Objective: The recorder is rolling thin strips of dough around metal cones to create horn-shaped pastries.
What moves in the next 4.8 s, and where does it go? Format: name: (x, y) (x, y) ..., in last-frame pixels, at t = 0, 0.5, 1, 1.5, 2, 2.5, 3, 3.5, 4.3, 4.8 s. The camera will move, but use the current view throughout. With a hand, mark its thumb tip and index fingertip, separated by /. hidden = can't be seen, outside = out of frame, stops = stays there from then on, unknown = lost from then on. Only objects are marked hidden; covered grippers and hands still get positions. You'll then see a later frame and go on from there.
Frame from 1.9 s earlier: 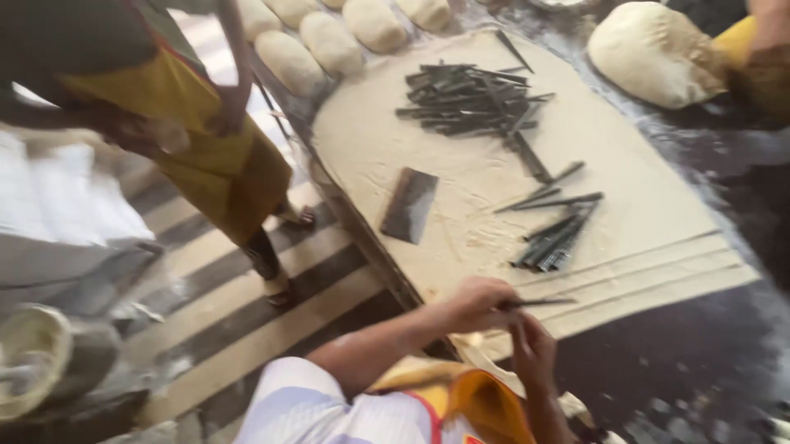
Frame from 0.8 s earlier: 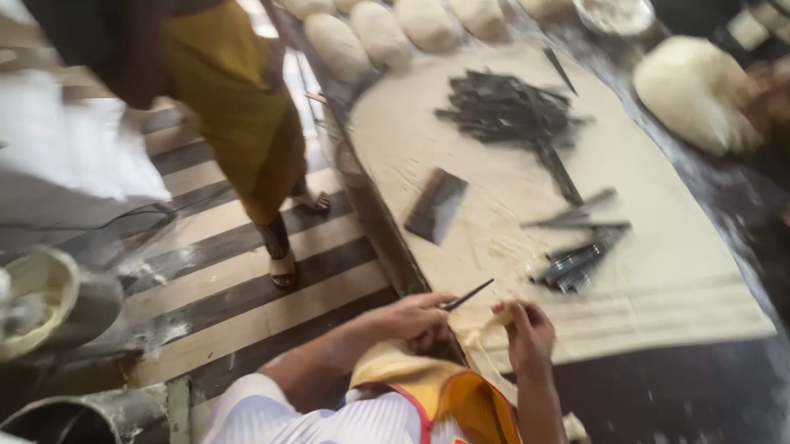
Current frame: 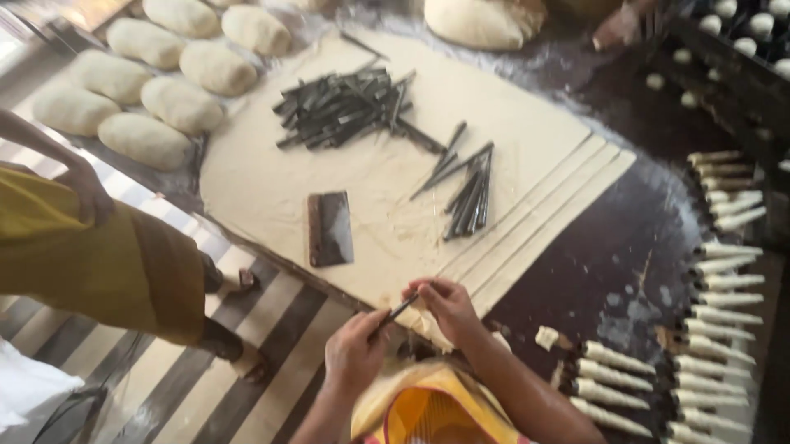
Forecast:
metal cone mold: (400, 308) (407, 301) (402, 305) (402, 302) (395, 316) (397, 311) (408, 296) (410, 295) (387, 322) (392, 321)
long dough strip: (426, 321) (424, 317) (425, 324) (426, 323) (424, 321) (416, 314) (415, 313) (414, 314) (400, 308) (405, 308)
left hand: (392, 328)/(389, 313) (395, 334)/(399, 316) (389, 341)/(388, 315) (381, 334)/(389, 314) (371, 335)/(386, 323) (378, 339)/(374, 317) (386, 327)/(398, 326) (382, 319)/(392, 310) (365, 335)/(386, 345) (374, 340)/(380, 336)
right hand: (425, 289)/(414, 287) (423, 279)/(418, 275) (420, 280)/(415, 278) (425, 286)/(417, 283) (421, 287)/(417, 288) (420, 287)/(410, 284) (423, 288)/(411, 278) (422, 291)/(407, 277) (401, 308)/(394, 308) (408, 305)/(401, 304)

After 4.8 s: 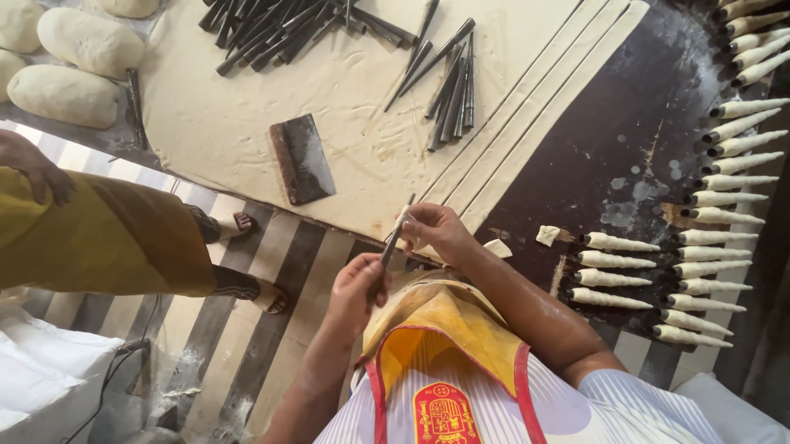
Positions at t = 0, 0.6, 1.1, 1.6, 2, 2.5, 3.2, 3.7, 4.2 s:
metal cone mold: (391, 243) (391, 263) (400, 246) (386, 255) (399, 262) (403, 239) (403, 223) (405, 236) (400, 216)
long dough strip: (404, 227) (418, 235) (420, 236) (414, 237) (417, 233) (414, 224) (411, 225) (421, 245) (409, 234)
left hand: (377, 266)/(382, 258) (370, 270)/(392, 259) (389, 270)/(385, 251) (385, 272)/(383, 254) (383, 283)/(403, 277) (386, 277)/(397, 264) (377, 262)/(385, 249) (382, 263)/(394, 260) (382, 258)/(385, 241)
right hand: (405, 224)/(398, 223) (422, 225)/(410, 224) (425, 226)/(414, 217) (417, 220)/(408, 221) (420, 221)/(414, 222) (420, 213)/(404, 196) (416, 217)/(401, 200) (422, 211)/(413, 204) (417, 201)/(401, 189)

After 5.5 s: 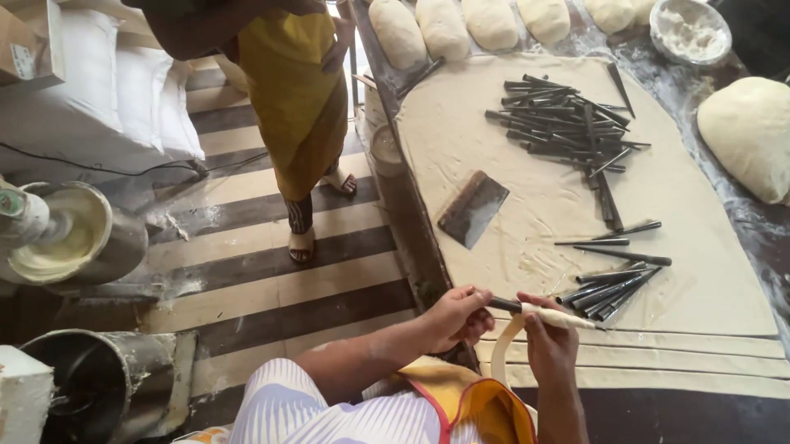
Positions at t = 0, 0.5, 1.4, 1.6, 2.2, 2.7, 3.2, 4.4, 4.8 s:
metal cone mold: (541, 313) (542, 311) (543, 320) (550, 324) (574, 355) (592, 365) (583, 344) (584, 342) (585, 329)
long dough strip: (531, 318) (534, 314) (543, 320) (550, 324) (574, 355) (592, 365) (583, 344) (584, 342) (585, 329)
left hand: (489, 295)/(492, 298) (494, 305)/(495, 300) (489, 305)/(496, 312) (495, 316)/(497, 316) (509, 337)/(508, 332) (510, 331)/(508, 333) (516, 322)/(517, 315) (520, 338)/(517, 327) (525, 345)/(520, 321)
right hand: (532, 313)/(531, 295) (527, 316)/(527, 299) (522, 324)/(525, 306) (522, 327)/(524, 308) (524, 344)/(518, 323) (524, 347)/(523, 326) (523, 338)/(530, 314) (527, 343)/(529, 324) (524, 348)/(525, 339)

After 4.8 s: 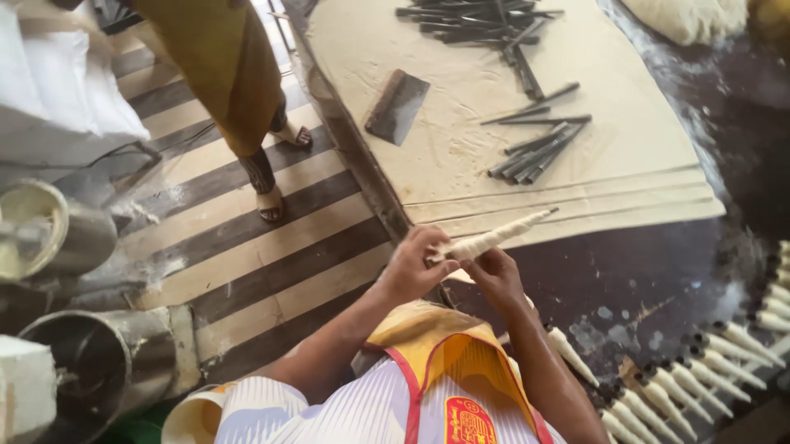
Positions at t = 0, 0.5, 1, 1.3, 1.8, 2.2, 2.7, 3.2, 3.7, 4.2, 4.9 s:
metal cone mold: (494, 237) (453, 214) (537, 245) (556, 303) (633, 435) stops
long dough strip: (494, 237) (451, 214) (537, 245) (556, 303) (633, 435) stops
metal cone mold: hidden hidden hidden hidden hidden hidden hidden hidden (499, 229) (494, 290) (510, 301)
short dough piece: hidden hidden hidden (538, 267) (538, 267) (538, 267) (538, 267) (538, 267) (513, 321) (534, 323) (532, 301)
left hand: (457, 260)/(450, 239) (449, 217)/(449, 213) (529, 261)/(535, 237) (554, 305)/(565, 289) (548, 302)/(556, 288) (457, 227)/(452, 221) (517, 244)/(518, 238) (500, 261)/(510, 241) (478, 237)/(487, 228) (470, 293)/(474, 281) (480, 303)/(496, 292)
right hand: (465, 261)/(466, 253) (458, 265)/(452, 258) (503, 264)/(494, 258) (526, 310)/(524, 304) (614, 418)/(626, 406) (669, 413)/(660, 400) (739, 415)/(715, 420) (673, 403)/(645, 395) (507, 331)/(510, 325) (536, 321)/(530, 313) (532, 310)/(528, 302)

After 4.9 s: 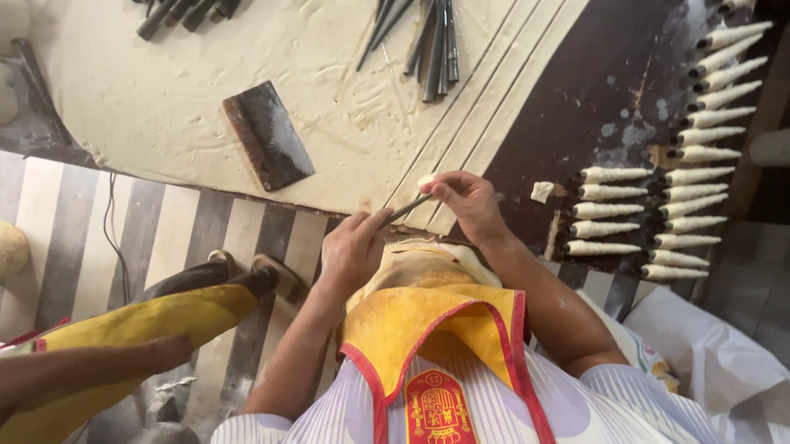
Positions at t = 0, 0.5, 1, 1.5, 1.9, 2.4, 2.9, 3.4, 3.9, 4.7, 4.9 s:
metal cone mold: (407, 208) (403, 215) (399, 210) (403, 215) (380, 217) (371, 215) (356, 224) (346, 228) (315, 239) (370, 201) (407, 177)
short dough piece: (428, 185) (414, 216) (405, 187) (395, 197) (385, 199) (374, 199) (358, 210) (345, 225) (307, 243) (369, 201) (407, 175)
left hand: (385, 235)/(390, 213) (383, 246)/(385, 228) (385, 248)/(396, 234) (396, 239)/(418, 231) (379, 260)/(361, 247) (363, 260)/(355, 256) (349, 271)/(347, 263) (327, 274)/(337, 268) (314, 300)/(315, 293) (359, 251)/(346, 253) (387, 223)/(374, 205)
right hand: (437, 188)/(432, 180) (424, 189)/(417, 180) (417, 180)/(402, 167) (401, 183)/(391, 181) (391, 193)/(377, 191) (380, 207)/(364, 207) (364, 218)/(350, 216) (344, 239)/(327, 232) (326, 262)/(312, 253) (366, 234)/(351, 217) (399, 213)/(383, 193)

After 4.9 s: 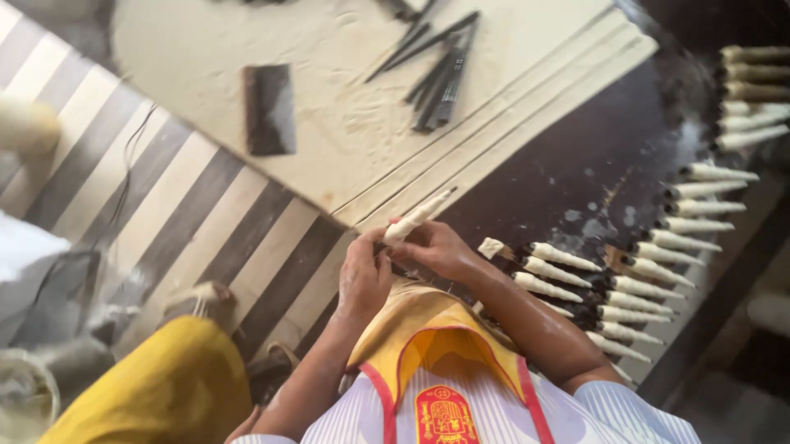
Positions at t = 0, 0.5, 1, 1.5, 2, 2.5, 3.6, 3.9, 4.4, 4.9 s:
metal cone mold: (416, 217) (418, 213) (411, 202) (370, 218) (357, 234) (348, 229) (397, 215) (400, 184) (403, 199) (417, 202)
short dough piece: (417, 216) (418, 213) (411, 202) (372, 214) (357, 229) (349, 224) (404, 208) (404, 171) (411, 184) (427, 192)
cut dough strip: (611, 74) (610, 71) (536, 107) (376, 272) (360, 301) (379, 289) (396, 256) (397, 243) (388, 250) (394, 240)
left hand: (385, 252)/(379, 231) (395, 237)/(387, 218) (389, 236)/(380, 225) (368, 253)/(365, 236) (369, 256)/(356, 242) (358, 270)/(352, 258) (384, 258)/(369, 233) (375, 225)/(381, 223) (373, 236)/(381, 234) (376, 247)/(381, 243)
right hand: (398, 246)/(389, 224) (624, 86)/(622, 92) (512, 149)/(500, 142) (398, 240)/(394, 231) (367, 267)/(356, 255) (358, 237)/(339, 226) (401, 218)/(389, 215) (404, 208)/(406, 213) (399, 220)/(387, 216) (407, 221)/(394, 210)

